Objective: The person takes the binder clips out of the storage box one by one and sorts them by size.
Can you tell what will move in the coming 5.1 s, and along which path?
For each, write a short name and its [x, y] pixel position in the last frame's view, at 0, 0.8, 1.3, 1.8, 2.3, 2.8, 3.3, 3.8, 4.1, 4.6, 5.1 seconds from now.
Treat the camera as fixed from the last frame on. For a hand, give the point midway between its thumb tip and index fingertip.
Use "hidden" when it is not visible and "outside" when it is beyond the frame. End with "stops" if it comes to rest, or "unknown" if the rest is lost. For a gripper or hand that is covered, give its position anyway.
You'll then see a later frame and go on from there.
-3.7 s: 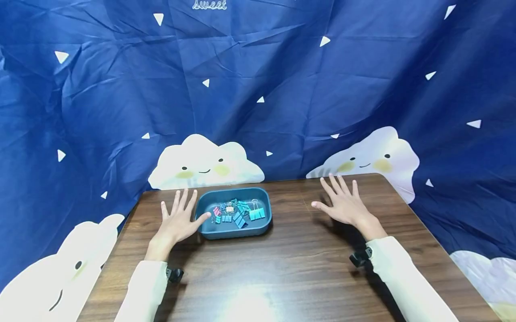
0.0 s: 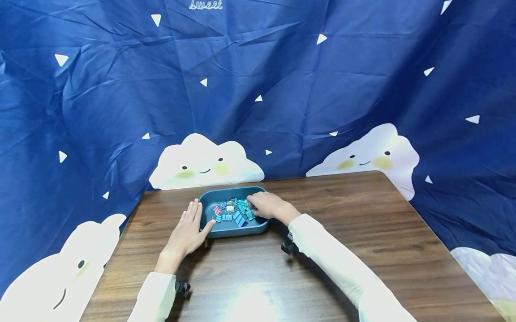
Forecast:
large teal binder clip: [251, 213] [252, 207] [252, 204] [257, 201] [268, 193] [282, 189] [291, 188] [296, 189] [297, 190] [296, 191] [295, 194]
right hand: [258, 210] [258, 204] [260, 200] [265, 196] [277, 189] [291, 184] [300, 184] [305, 186] [306, 186] [307, 187] [305, 190]

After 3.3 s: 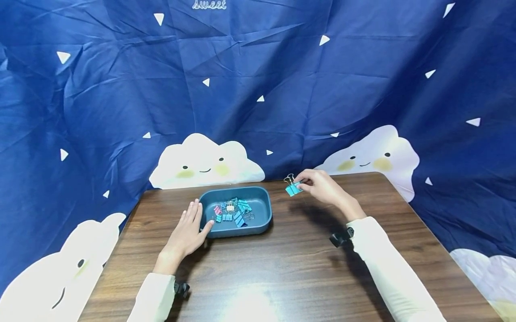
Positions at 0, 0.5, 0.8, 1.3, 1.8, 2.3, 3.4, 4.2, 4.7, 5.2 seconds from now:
large teal binder clip: [293, 189] [297, 190] [298, 191] [298, 192] [296, 195] [298, 200] stops
right hand: [301, 185] [306, 186] [307, 186] [307, 188] [306, 191] [307, 196] [309, 196] [310, 194] [311, 192] [301, 186]

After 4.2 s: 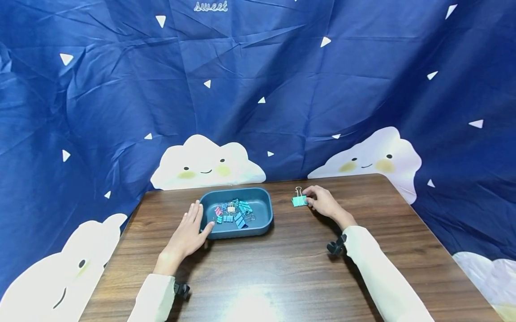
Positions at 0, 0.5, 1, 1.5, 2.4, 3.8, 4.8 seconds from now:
right hand: [311, 196] [312, 193] [302, 188] [283, 187] [258, 187] [246, 195] [249, 206]

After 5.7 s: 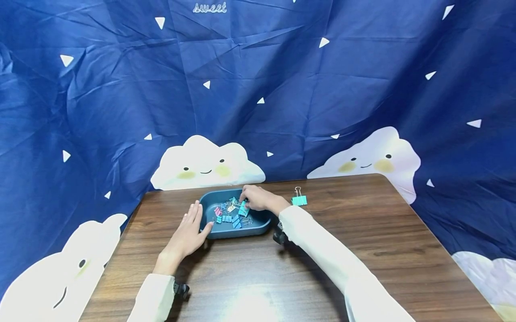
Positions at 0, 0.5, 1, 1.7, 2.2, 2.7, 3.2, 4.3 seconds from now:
large teal binder clip: [244, 209] [243, 208] [244, 206] [246, 203] [249, 200] [259, 193] [273, 187] [302, 181]
right hand: [248, 204] [249, 204] [250, 202] [252, 199] [256, 195] [266, 190] [281, 184] [311, 179]

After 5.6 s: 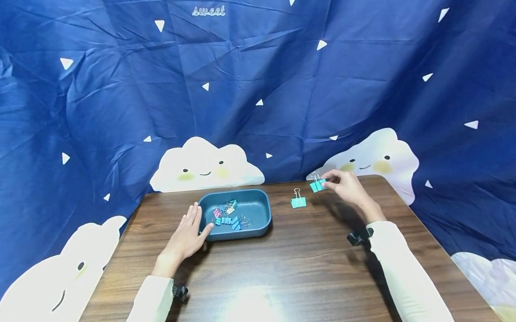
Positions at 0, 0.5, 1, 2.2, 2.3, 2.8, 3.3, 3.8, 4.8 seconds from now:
large teal binder clip: [318, 185] [320, 188] [323, 191] [320, 198] stops
right hand: [327, 181] [331, 184] [333, 187] [330, 195] stops

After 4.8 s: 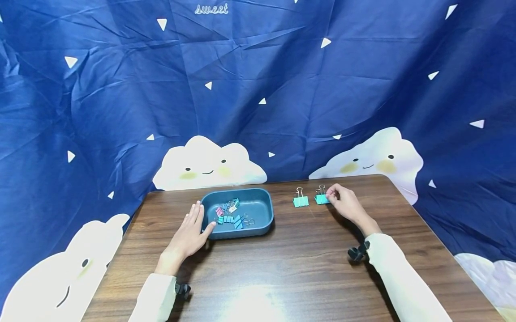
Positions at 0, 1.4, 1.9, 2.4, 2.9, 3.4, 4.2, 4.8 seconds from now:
right hand: [333, 195] [300, 194] [287, 193] [272, 193] [261, 196] [254, 201] [245, 213] [247, 220]

